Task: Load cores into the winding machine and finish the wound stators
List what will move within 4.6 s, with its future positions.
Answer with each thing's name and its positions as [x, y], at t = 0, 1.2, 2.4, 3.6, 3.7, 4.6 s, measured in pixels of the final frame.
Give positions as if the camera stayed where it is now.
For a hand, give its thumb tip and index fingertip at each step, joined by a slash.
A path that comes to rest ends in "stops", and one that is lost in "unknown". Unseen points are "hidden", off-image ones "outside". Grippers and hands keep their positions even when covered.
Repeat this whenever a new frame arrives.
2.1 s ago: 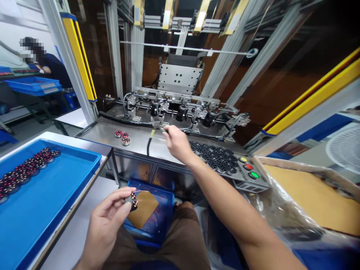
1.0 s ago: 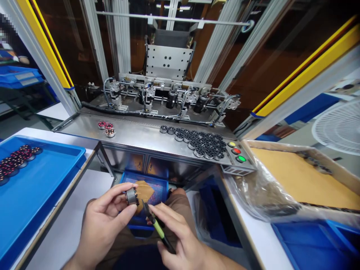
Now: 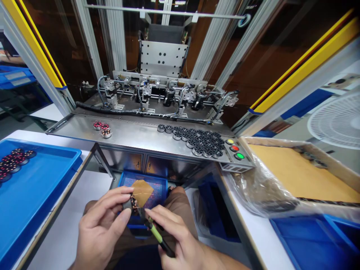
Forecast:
green and black handled wire cutters: [156, 233] [158, 212] [159, 233] [159, 229] [160, 221] [163, 221]
stator with copper windings: [130, 205] [129, 202] [131, 205] [132, 203] [130, 203] [113, 206]
left hand: [125, 209]/[127, 201] [125, 208]/[121, 191] [123, 214]/[120, 215] [123, 213]/[121, 212] [123, 210]/[115, 208] [103, 214]/[111, 189]
right hand: [164, 252]/[147, 211] [165, 232]/[148, 198] outside/[145, 219] [163, 262]/[141, 219] [163, 255]/[147, 209] [170, 257]/[160, 212]

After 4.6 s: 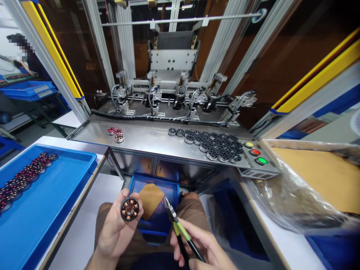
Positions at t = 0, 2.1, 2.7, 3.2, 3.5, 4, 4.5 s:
green and black handled wire cutters: [179, 228] [145, 137] [144, 138] [140, 136] [139, 135] [146, 137] [146, 137]
stator with copper windings: [129, 209] outside outside hidden hidden hidden hidden
stator with red windings: [111, 131] [111, 131] [111, 131] [111, 131] [105, 131] [89, 136] [102, 213]
left hand: [121, 217]/[126, 192] outside outside [99, 131]/[97, 131] [112, 128]/[111, 125] [93, 126]/[91, 124] [103, 222]/[77, 208]
right hand: [188, 268]/[175, 219] [144, 142]/[145, 137] [144, 141]/[145, 137] [139, 140]/[143, 137] [139, 138]/[142, 135] [142, 138]/[145, 130] [117, 205]/[123, 196]

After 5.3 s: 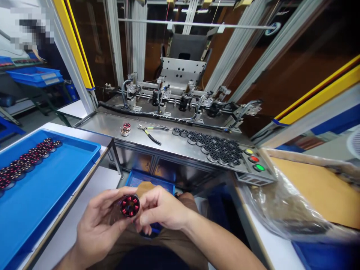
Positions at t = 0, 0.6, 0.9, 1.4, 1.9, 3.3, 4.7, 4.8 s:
stator with red windings: [130, 206] [134, 197] [141, 206] [142, 197] [145, 207] [141, 206] stops
left hand: [128, 215]/[116, 193] [132, 205]/[125, 185] [146, 218]/[137, 188] [145, 207]/[142, 187] unknown
right hand: [139, 224]/[134, 220] [149, 234]/[143, 227] [146, 204]/[153, 212] [149, 215]/[158, 224] [151, 215]/[158, 214] [149, 201]/[151, 205] [156, 210]/[151, 205] [154, 211]/[150, 204]

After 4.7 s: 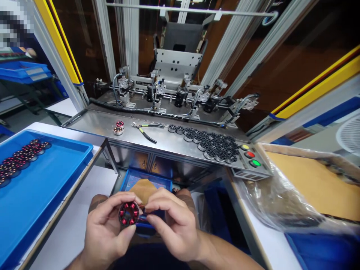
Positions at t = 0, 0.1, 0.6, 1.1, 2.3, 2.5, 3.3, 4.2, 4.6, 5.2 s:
stator with red windings: [129, 214] [130, 214] [134, 215] [132, 211] [141, 218] [139, 220] [136, 211] [135, 217] [139, 220] [139, 221]
left hand: [134, 219]/[133, 201] [135, 220]/[136, 201] [137, 221]/[140, 203] [136, 216]/[136, 200] [148, 228]/[140, 205] [148, 228]/[136, 211] [117, 219]/[131, 205] [141, 234]/[134, 208] [147, 232]/[139, 209] [138, 226]/[139, 212]
right hand: [149, 218]/[143, 214] [147, 220]/[142, 213] [148, 219]/[145, 211] [147, 225]/[144, 230] [162, 229]/[156, 226] [157, 226]/[151, 226] [152, 206]/[148, 216] [149, 211]/[150, 222] [147, 208]/[148, 218] [148, 206]/[149, 216]

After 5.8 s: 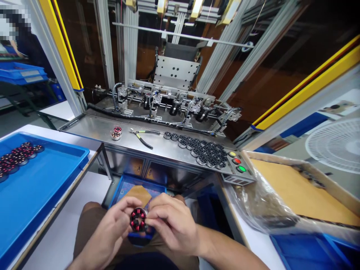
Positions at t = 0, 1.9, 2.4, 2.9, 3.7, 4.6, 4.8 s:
stator with red windings: [138, 220] hidden hidden [113, 230] [128, 218] [123, 206] [130, 213]
left hand: [131, 222]/[140, 209] [118, 220]/[146, 236] [106, 243]/[133, 208] [112, 269]/[111, 220] [131, 231]/[126, 197] [121, 222]/[122, 206] [124, 233]/[118, 191]

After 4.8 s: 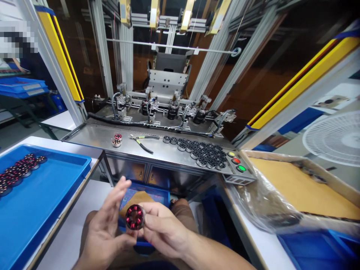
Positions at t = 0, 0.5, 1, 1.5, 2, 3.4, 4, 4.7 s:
green and black handled wire cutters: [142, 142] [142, 142] [142, 142] [142, 142] [142, 142] [162, 157] [151, 240] [151, 241]
stator with red windings: [135, 218] [137, 214] [136, 216] [139, 223] [133, 227] [103, 214] [125, 212] [125, 216]
left hand: [130, 238]/[122, 196] [138, 224]/[135, 203] [138, 226]/[136, 207] [132, 234]/[139, 215] [127, 233]/[137, 218] [106, 224]/[102, 218] [124, 222]/[123, 214] [125, 226]/[125, 219]
right hand: [147, 218]/[130, 219] [143, 238]/[143, 208] [147, 215]/[151, 225] [144, 218]/[150, 228] [139, 251]/[141, 250] [169, 153]/[151, 158] [151, 267]/[141, 219] [156, 263]/[137, 222]

